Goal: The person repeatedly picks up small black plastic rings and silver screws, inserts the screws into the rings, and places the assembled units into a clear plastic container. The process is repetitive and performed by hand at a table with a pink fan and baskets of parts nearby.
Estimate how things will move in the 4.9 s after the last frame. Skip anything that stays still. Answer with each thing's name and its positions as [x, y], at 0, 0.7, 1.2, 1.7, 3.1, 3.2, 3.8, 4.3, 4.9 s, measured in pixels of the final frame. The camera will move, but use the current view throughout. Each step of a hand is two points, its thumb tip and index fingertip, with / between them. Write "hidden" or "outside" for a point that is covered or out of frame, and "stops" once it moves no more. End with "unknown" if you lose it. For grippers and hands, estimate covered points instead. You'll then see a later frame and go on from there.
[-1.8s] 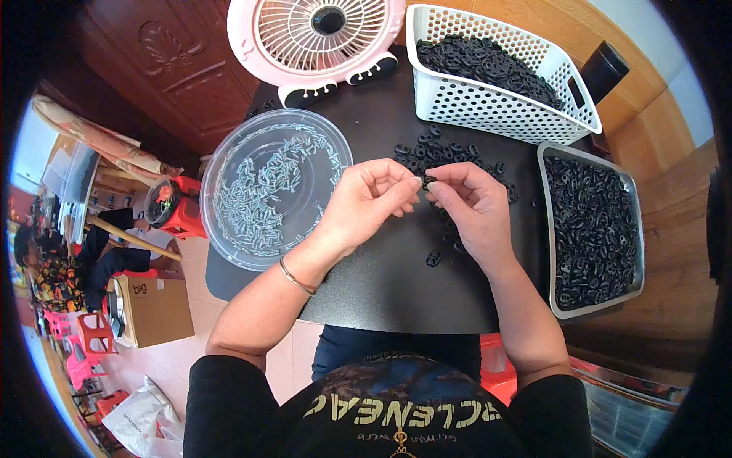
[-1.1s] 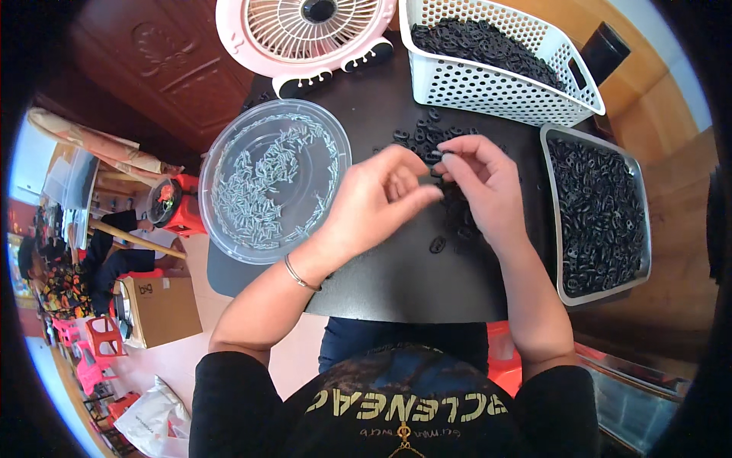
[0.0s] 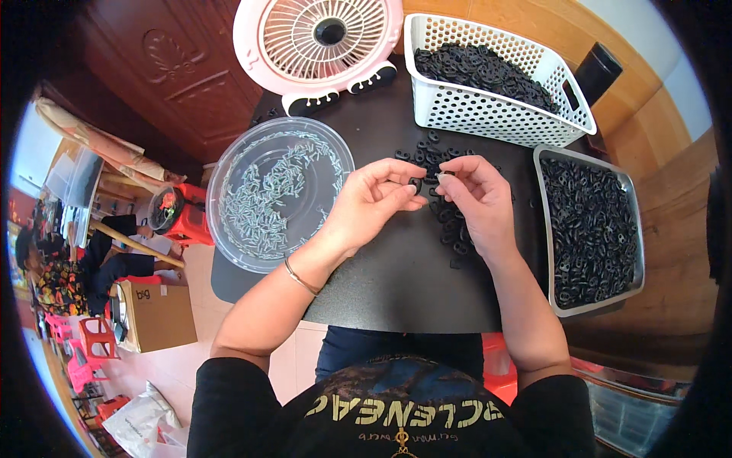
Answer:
black plastic insert piece: [445, 174] [432, 179] [430, 181] [431, 178] [427, 183] [426, 184] [421, 184] [424, 196] [422, 202]
black oval plastic ring: [415, 184] [413, 176] [413, 176] [414, 180] [419, 183] [418, 184] [416, 187] [421, 198] [419, 204]
left hand: [416, 188]/[423, 174] [404, 178]/[412, 167] [405, 186]/[403, 178] [406, 183]/[404, 172] [413, 193]/[411, 180] [413, 193]/[412, 181] [404, 185]/[412, 175] [412, 191]/[413, 168] [411, 199]/[410, 175]
right hand: [446, 179]/[443, 168] [439, 186]/[433, 171] [437, 188]/[434, 176] [437, 187]/[437, 173] [431, 192]/[434, 181] [430, 192]/[433, 182] [420, 206]/[421, 171] [416, 215]/[420, 188] [414, 216]/[419, 192]

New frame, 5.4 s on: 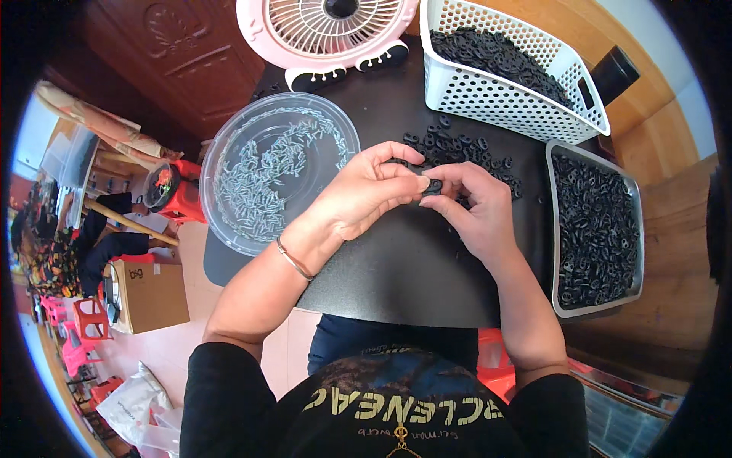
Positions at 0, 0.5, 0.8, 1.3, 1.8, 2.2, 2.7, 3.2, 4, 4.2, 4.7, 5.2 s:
black plastic insert piece: [433, 184] [438, 181] [437, 180] [450, 124] hidden hidden hidden hidden hidden hidden hidden hidden
black oval plastic ring: [432, 187] [437, 182] [436, 181] [449, 126] hidden hidden hidden hidden hidden hidden hidden hidden
left hand: [421, 179]/[422, 159] [423, 177]/[423, 160] [422, 176]/[420, 159] [395, 147]/[393, 130] [312, 140]/[316, 132] [318, 140]/[321, 135] [325, 166]/[326, 159] [344, 143]/[338, 138] [421, 178]/[429, 169] [425, 182]/[432, 174] [423, 172]/[429, 172] [409, 147]/[408, 182]
right hand: [427, 202]/[432, 173] [428, 197]/[432, 171] [427, 196]/[432, 169] [448, 134]/[453, 113] [491, 128]/[509, 92] [470, 160]/[478, 131] [467, 162]/[472, 137] [469, 164]/[467, 147] [447, 202]/[445, 190] [448, 205]/[446, 189] [438, 214]/[429, 195] [458, 173]/[455, 163]

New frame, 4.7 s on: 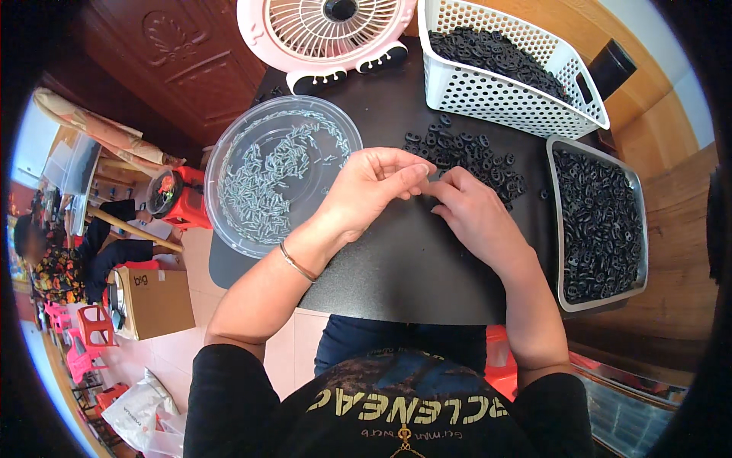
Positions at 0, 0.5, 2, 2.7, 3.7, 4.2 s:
small silver spring: hidden [409, 148] [432, 171] [432, 171] [436, 178] hidden
left hand: [425, 170]/[430, 170] [410, 146]/[410, 180] [425, 168]/[427, 175] [426, 169]/[427, 180] [429, 174]/[428, 173] [422, 177]/[416, 179]
right hand: [441, 211]/[432, 193] [460, 170]/[456, 160] [450, 182]/[446, 161] [449, 182]/[448, 166] [449, 181]/[446, 164] [451, 173]/[448, 160]

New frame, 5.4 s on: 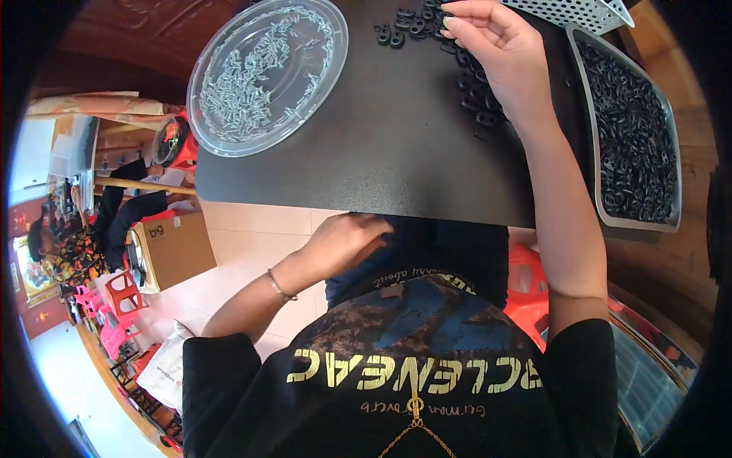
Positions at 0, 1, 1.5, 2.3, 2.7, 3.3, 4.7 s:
black plastic insert piece: [443, 15] [449, 17] [452, 23] [450, 29] [450, 31] [455, 23] [453, 23]
small silver spring: hidden [435, 8] [441, 28] stops
left hand: [379, 245]/[386, 233] [429, 11]/[432, 5] [427, 22]/[426, 10] [430, 25]/[422, 11] [430, 27]/[419, 7] [431, 15]/[431, 12] [433, 23]/[437, 23]
right hand: [454, 22]/[452, 15] [464, 25]/[456, 10] [461, 31]/[458, 16] [458, 35]/[456, 22] [457, 37]/[455, 27] [462, 29]/[459, 18] [466, 28]/[461, 18]

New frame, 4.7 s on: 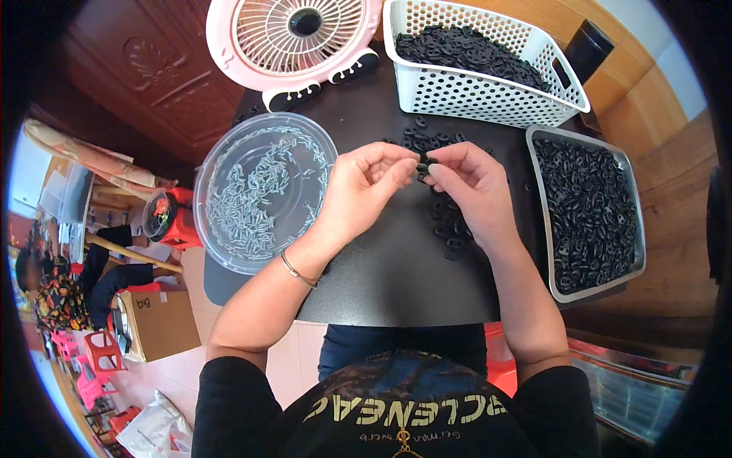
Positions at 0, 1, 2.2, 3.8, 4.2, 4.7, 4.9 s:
left hand: [411, 166]/[414, 163] [410, 183]/[415, 169] [410, 168]/[418, 147] [410, 173]/[416, 155] [410, 168]/[418, 153] [408, 169]/[418, 155] [405, 161]/[418, 149]

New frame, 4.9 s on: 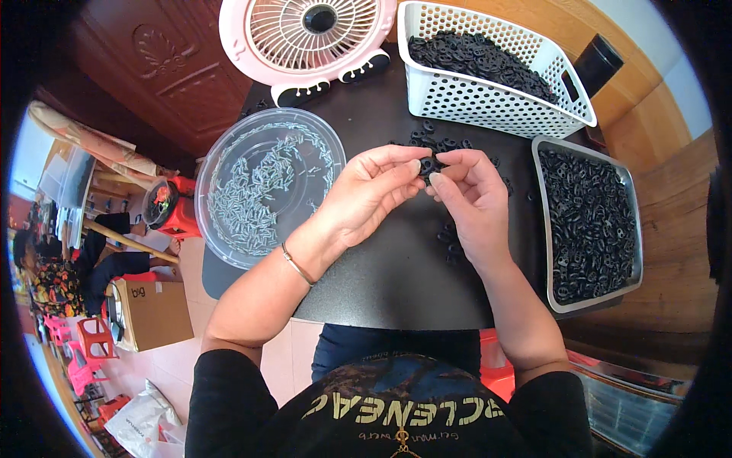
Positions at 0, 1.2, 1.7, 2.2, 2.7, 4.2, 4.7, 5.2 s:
black plastic insert piece: [432, 166] [428, 171] [431, 173] [432, 170] [433, 170] [429, 186] [430, 182] [486, 53]
black oval plastic ring: [428, 167] [424, 168] [426, 170] [428, 169] [430, 169] [428, 187] [429, 183] [485, 54]
left hand: [413, 165]/[426, 154] [405, 159]/[412, 145] [410, 161]/[416, 150] [412, 167]/[418, 158] [413, 168]/[417, 159] [414, 178]/[414, 173] [417, 176]/[416, 170] [300, 143]/[302, 135]
right hand: [438, 178]/[439, 164] [439, 180]/[441, 169] [434, 185]/[442, 173] [434, 187]/[444, 173] [436, 187]/[446, 175] [421, 202]/[426, 173] [422, 197]/[427, 169] [471, 66]/[492, 42]

